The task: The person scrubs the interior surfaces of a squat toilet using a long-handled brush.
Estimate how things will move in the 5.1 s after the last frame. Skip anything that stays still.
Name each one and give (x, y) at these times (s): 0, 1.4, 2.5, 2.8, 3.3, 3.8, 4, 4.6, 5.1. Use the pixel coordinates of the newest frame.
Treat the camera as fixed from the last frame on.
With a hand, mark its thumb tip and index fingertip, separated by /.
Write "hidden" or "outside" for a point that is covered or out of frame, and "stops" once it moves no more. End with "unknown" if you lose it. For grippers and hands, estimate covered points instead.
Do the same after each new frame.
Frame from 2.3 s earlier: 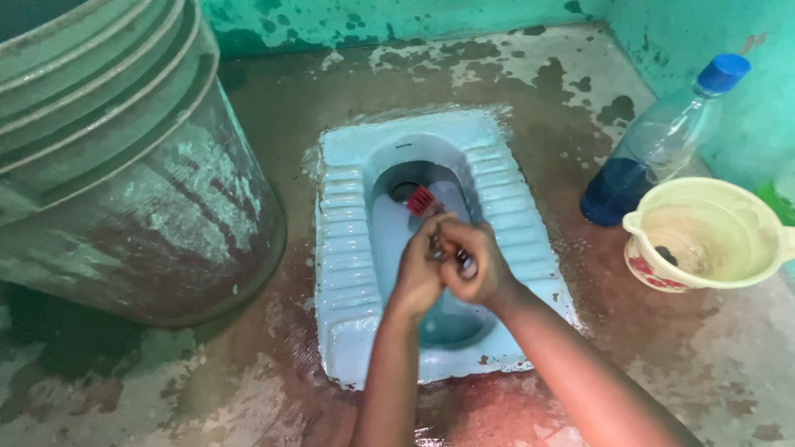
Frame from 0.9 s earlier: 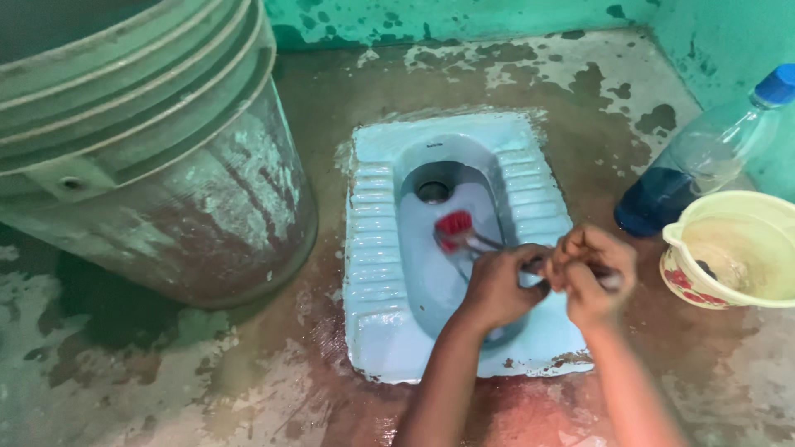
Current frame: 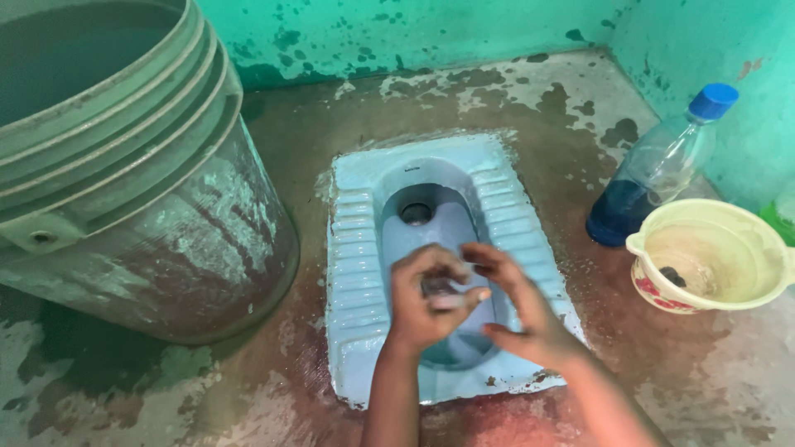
long-handled toilet brush with red bristles: (441, 291) (438, 274) (442, 309) (437, 254) (441, 247) (440, 240) (447, 254) (447, 265) (430, 303)
left hand: (480, 293)/(458, 280) (453, 273)/(423, 304) (379, 316)/(386, 333) (388, 258)/(389, 278) (413, 268)/(407, 288) (415, 276)/(405, 290) (406, 288)/(392, 301) (438, 300)/(422, 311) (473, 313)/(431, 337)
right hand: (483, 328)/(471, 254) (422, 298)/(418, 286) (404, 342)/(411, 338) (401, 282)/(406, 279) (412, 280)/(416, 273) (412, 278)/(420, 275) (415, 286)/(420, 275) (424, 303)/(437, 297) (431, 334)/(425, 323)

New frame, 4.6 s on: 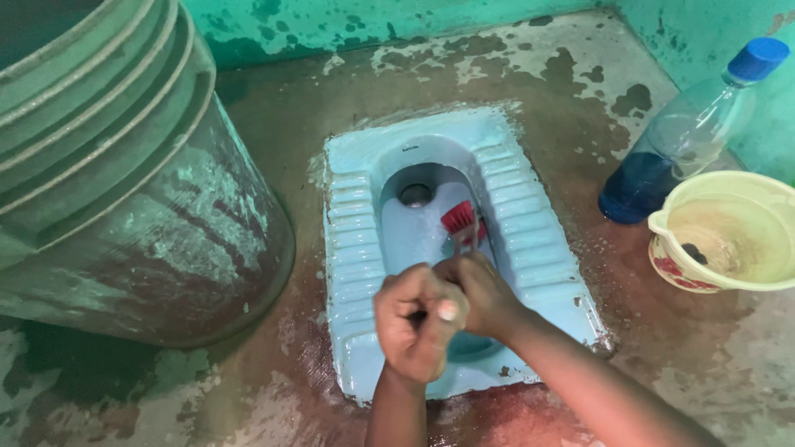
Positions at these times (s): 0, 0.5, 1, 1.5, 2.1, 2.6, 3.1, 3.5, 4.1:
long-handled toilet brush with red bristles: (457, 258) (440, 304) (472, 306) (469, 292) (479, 297) (450, 264) (445, 238) (441, 241) (456, 254)
left hand: (451, 304)/(432, 316) (497, 328)/(446, 354) (622, 347)/(579, 335) (602, 347)/(581, 318) (578, 371)/(557, 345) (526, 368)/(515, 360) (493, 293)/(488, 288) (499, 311)/(493, 295) (530, 318)/(520, 302)
right hand: (431, 297)/(445, 290) (440, 331)/(433, 319) (462, 352)/(480, 341) (569, 300)/(556, 274) (637, 223)/(623, 222) (622, 230)/(608, 234) (626, 232)/(610, 236) (634, 228)/(620, 233) (617, 233)/(603, 238)

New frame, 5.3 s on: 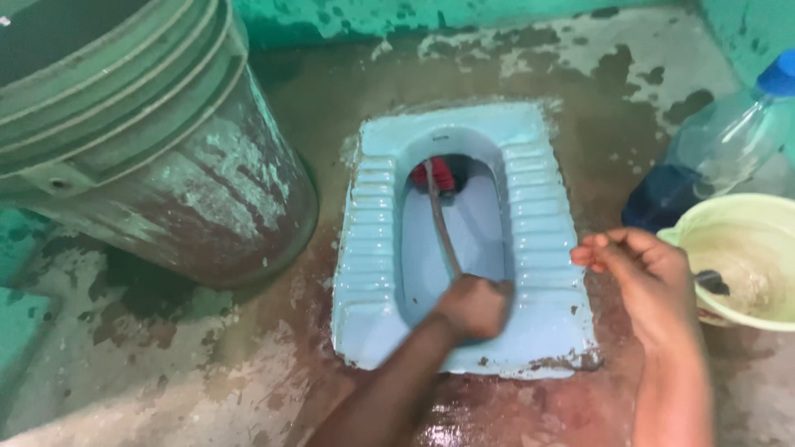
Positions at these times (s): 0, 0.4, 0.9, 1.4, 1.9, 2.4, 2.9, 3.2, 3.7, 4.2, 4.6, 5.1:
long-handled toilet brush with red bristles: (443, 233) (439, 223) (449, 244) (467, 284) (405, 270) (370, 284) (400, 256) (367, 259) (362, 257) (361, 254) (413, 245) (392, 247)
left hand: (498, 318)/(500, 294) (479, 274)/(468, 267) (503, 340)/(507, 314) (509, 262)/(468, 299) (398, 264)/(391, 268) (245, 291)/(264, 303) (270, 221)/(277, 236) (186, 229)/(202, 261) (179, 229)/(208, 253) (178, 232)/(208, 257) (278, 220)/(290, 238) (242, 258)/(265, 279)
right hand: (599, 241)/(587, 242) (584, 241)/(575, 243) (545, 251)/(536, 255) (464, 271)/(443, 266) (404, 282)/(408, 270) (367, 281)/(377, 275) (395, 266)/(416, 255) (386, 249)/(390, 252) (386, 250)/(382, 246) (379, 244)/(381, 247) (429, 234)/(430, 234) (399, 233)/(419, 240)

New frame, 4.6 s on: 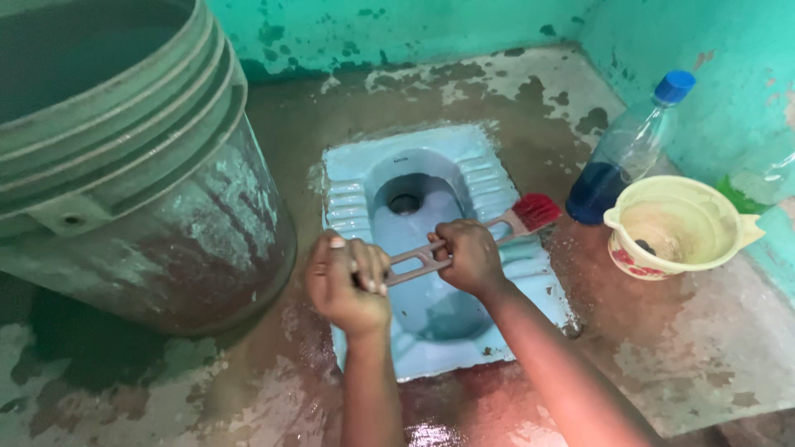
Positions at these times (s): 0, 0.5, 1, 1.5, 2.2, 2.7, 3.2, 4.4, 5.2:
long-handled toilet brush with red bristles: (445, 251) (432, 253) (441, 258) (464, 247) (450, 241) (490, 242) (508, 245) (489, 217) (491, 232)
left hand: (336, 241)/(350, 256) (334, 274)/(349, 293) (337, 258)/(347, 286) (383, 258)/(392, 285) (370, 246)/(381, 270) (459, 264)/(446, 294) (486, 271)/(478, 298) (456, 241)/(452, 261) (483, 269)/(469, 297)
right hand: (438, 245)/(440, 245) (411, 248)/(432, 252) (425, 258)/(434, 256) (433, 263)/(450, 252) (425, 251)/(437, 241) (458, 249)/(483, 250) (471, 253)/(489, 256) (457, 240)/(472, 231) (457, 252)/(470, 250)

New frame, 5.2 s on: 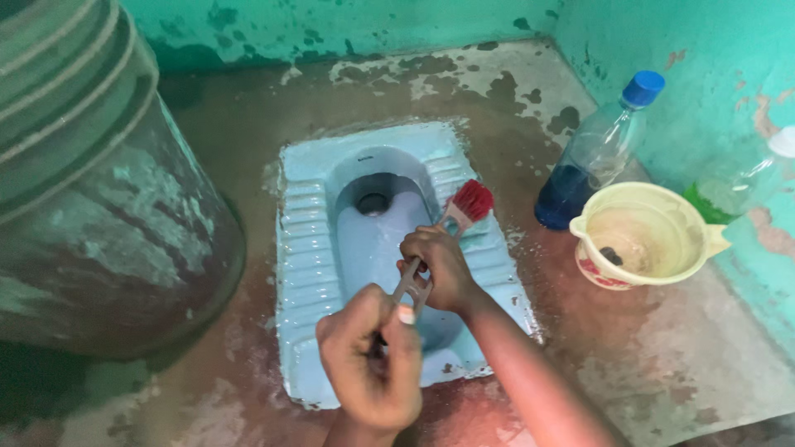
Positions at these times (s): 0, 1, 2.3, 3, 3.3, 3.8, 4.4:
long-handled toilet brush with red bristles: (430, 255) (429, 254) (431, 234) (412, 231) (435, 224) (427, 221) (415, 232)
left hand: (400, 309)/(383, 341) (408, 307)/(387, 342) (404, 281)/(391, 310) (365, 283)/(364, 314) (411, 283)/(404, 309) (390, 277)/(386, 305) (374, 284)/(368, 314)
right hand: (403, 270)/(417, 267) (406, 266)/(418, 264) (410, 243)/(419, 241) (407, 254)/(409, 245) (415, 239)/(428, 235) (401, 241)/(417, 236) (396, 244)/(405, 242)

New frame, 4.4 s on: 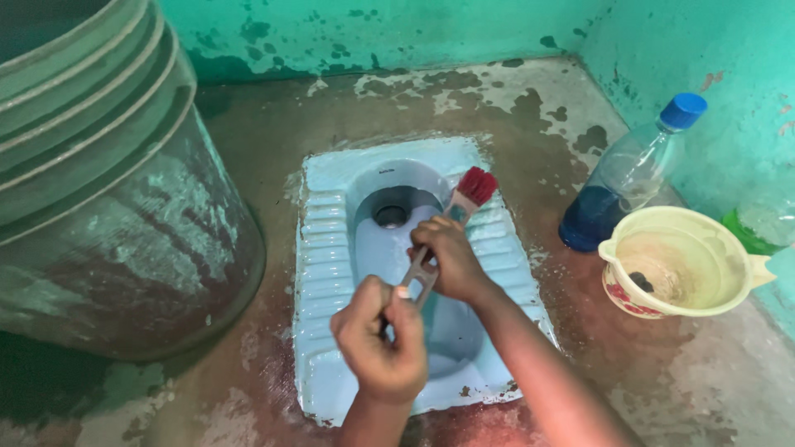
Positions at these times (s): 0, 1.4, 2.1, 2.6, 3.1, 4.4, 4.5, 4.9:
long-handled toilet brush with red bristles: (437, 246) (447, 236) (418, 235) (414, 231) (439, 262) (371, 340) (366, 346) (393, 318)
left hand: (397, 297)/(391, 327) (401, 279)/(394, 309) (360, 280)/(356, 311) (380, 287)/(372, 315) (384, 308)/(370, 348) (291, 321)/(292, 354) (280, 364)/(280, 389) (348, 323)/(341, 332)
right hand: (415, 257)/(425, 255) (433, 253)/(435, 246) (407, 253)/(410, 244) (409, 250)/(407, 240) (423, 281)/(425, 273) (351, 345)/(368, 330) (344, 356)/(358, 339) (371, 324)/(377, 305)

